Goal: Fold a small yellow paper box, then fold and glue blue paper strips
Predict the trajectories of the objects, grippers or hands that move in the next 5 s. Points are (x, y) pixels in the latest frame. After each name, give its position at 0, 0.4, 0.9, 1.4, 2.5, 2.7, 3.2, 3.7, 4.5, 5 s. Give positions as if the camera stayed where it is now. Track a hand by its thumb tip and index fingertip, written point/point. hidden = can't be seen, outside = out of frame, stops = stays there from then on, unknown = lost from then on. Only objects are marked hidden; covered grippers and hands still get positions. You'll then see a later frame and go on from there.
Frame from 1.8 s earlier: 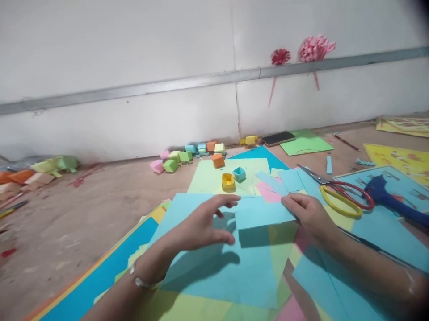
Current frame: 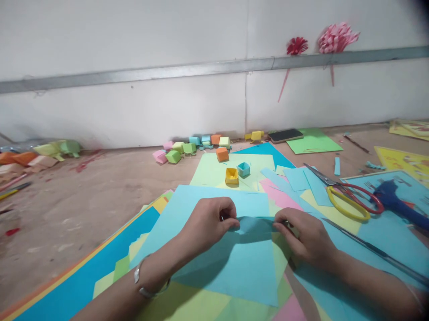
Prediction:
light blue folded paper strip: (255, 225) (254, 227) (254, 236) (254, 237) (257, 233) (258, 234) (249, 238) (257, 229) (251, 238) (254, 225)
left hand: (236, 223)/(235, 225) (232, 227)/(241, 219) (235, 240)/(236, 238) (240, 238)/(235, 238) (250, 238)/(269, 243) (247, 242)/(265, 245) (218, 259)/(225, 254) (266, 271)/(261, 247) (214, 292)/(224, 262) (230, 234)/(239, 221)
right hand: (278, 221)/(276, 227) (276, 221)/(270, 219) (273, 223)/(273, 233) (271, 226)/(271, 233) (267, 228)/(266, 233) (266, 228)/(265, 233) (266, 228)/(267, 235) (267, 227)/(267, 232) (270, 223)/(265, 224) (288, 231)/(277, 226)

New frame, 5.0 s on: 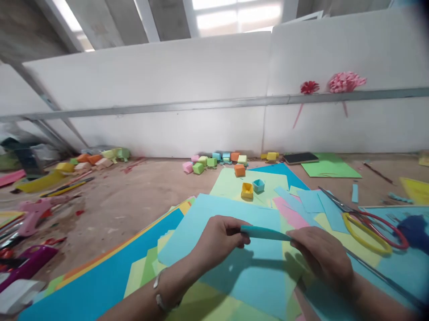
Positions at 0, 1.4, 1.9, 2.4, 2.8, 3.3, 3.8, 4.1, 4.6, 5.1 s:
light blue folded paper strip: (266, 234) (270, 250) (249, 235) (250, 235) (248, 233) (247, 232) (250, 238) stops
slim metal knife: (365, 265) (365, 265) (374, 269) (368, 256) (284, 228) (269, 235) (265, 238) (261, 238) stops
left hand: (244, 239)/(253, 230) (262, 255)/(262, 230) (243, 239)/(247, 228) (235, 232)/(244, 225) (236, 233)/(243, 239) (240, 230)/(240, 228) (247, 239)/(260, 230) (253, 254)/(262, 228) (254, 258)/(263, 228) (254, 260)/(262, 228)
right hand: (297, 243)/(287, 236) (291, 245)/(285, 247) (388, 273)/(377, 266) (398, 269)/(362, 252) (289, 229)/(282, 231) (281, 233)/(266, 232) (273, 237)/(266, 234) (266, 236)/(276, 242) (267, 240)/(280, 248) (264, 241)/(277, 252)

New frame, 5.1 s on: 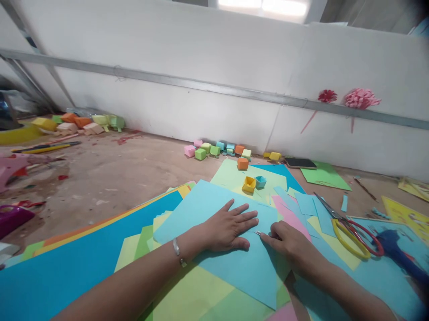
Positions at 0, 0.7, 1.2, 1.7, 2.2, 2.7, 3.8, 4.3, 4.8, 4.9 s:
light blue folded paper strip: (248, 231) (245, 233) (244, 234) (233, 229) (230, 227) (226, 229) (234, 225) (241, 218) (265, 204) (266, 227)
light blue flat paper strip: hidden hidden hidden hidden hidden hidden hidden (229, 224) (249, 202) (243, 210)
slim metal knife: (259, 234) (255, 235) (247, 235) (245, 234) (235, 234) (226, 234) hidden (332, 257) stops
left hand: (252, 250)/(262, 222) (252, 250)/(259, 221) (251, 250)/(260, 221) (226, 234)/(238, 224) (226, 233)/(239, 224) (226, 227)/(238, 224) (231, 214)/(242, 206) (228, 197)/(237, 204) (247, 208)/(244, 205) (249, 210)/(241, 214)
right hand: (263, 234)/(273, 245) (269, 242)/(259, 239) (252, 238)/(250, 242) (251, 238)/(247, 241) (240, 237)/(244, 246) (231, 237)/(229, 242) (285, 230)/(275, 225) (256, 223)/(254, 224) (264, 217)/(260, 213) (261, 225)/(261, 224)

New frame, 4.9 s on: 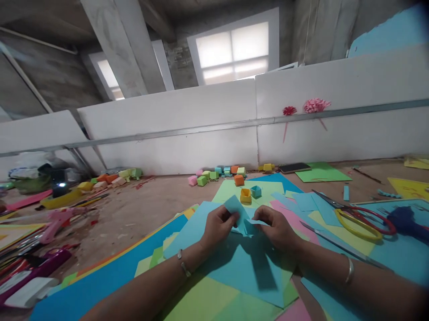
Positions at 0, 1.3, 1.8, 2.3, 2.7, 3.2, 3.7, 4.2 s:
light blue folded paper strip: (258, 223) (234, 232) (258, 246) (257, 246) (257, 247) (256, 245) (258, 253) (259, 253)
light blue flat paper strip: (237, 214) hidden (233, 226) stops
left hand: (240, 211)/(237, 218) (204, 234)/(204, 221) (247, 268)/(242, 257) (250, 259)/(242, 258) (248, 257)/(241, 262) (242, 249)/(242, 258) (243, 254)/(246, 261) (246, 251)/(244, 264)
right hand: (253, 222)/(254, 222) (268, 234)/(264, 243) (277, 245)/(272, 252) unknown

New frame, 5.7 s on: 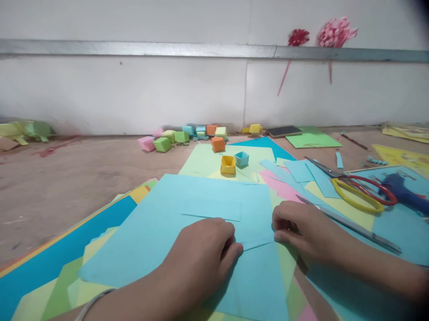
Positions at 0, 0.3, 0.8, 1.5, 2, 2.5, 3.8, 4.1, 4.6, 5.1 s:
light blue folded paper strip: (257, 240) (245, 242) (250, 240) (230, 251) (210, 259) (214, 259) (227, 243) (227, 243) (227, 243) (232, 241)
left hand: (234, 241)/(225, 253) (236, 242)/(226, 255) (234, 242)/(224, 256) (205, 261)/(197, 279) (194, 259)/(177, 279) (191, 267)/(173, 285) (188, 247)/(165, 260) (182, 246)/(154, 270) (178, 247)/(179, 255) (180, 274)/(186, 281)
right hand: (280, 230)/(284, 234) (272, 242)/(264, 248) (307, 254)/(305, 268) (270, 271)/(251, 269) (245, 270)/(227, 262) (248, 277)/(225, 259) (271, 266)/(245, 256) (265, 270)/(252, 270) (269, 272)/(250, 268) (268, 270)/(248, 261)

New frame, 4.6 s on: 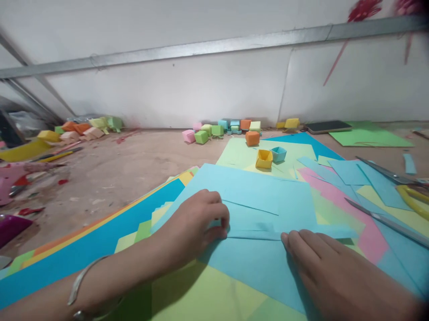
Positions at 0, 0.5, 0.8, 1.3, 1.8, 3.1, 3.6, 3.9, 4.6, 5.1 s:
light blue folded paper strip: (268, 233) (272, 232) (277, 231) (276, 232) (277, 233) (271, 232) (268, 223) (267, 224) (264, 227) (263, 227)
left hand: (222, 227)/(223, 234) (224, 251)/(227, 258) (282, 308)/(276, 235) (245, 309)/(228, 239) (198, 236)/(172, 251) (260, 233)/(258, 236) (247, 221)/(252, 228) (243, 218)/(250, 230) (230, 232)/(232, 236) (225, 244)/(229, 244)
right hand: (317, 271)/(294, 262) (315, 268)/(290, 255) (316, 272)/(304, 265) (321, 274)/(312, 279) (309, 269)/(298, 271) (282, 227)/(282, 234) (284, 216)/(282, 228) (288, 213)/(282, 226) stops

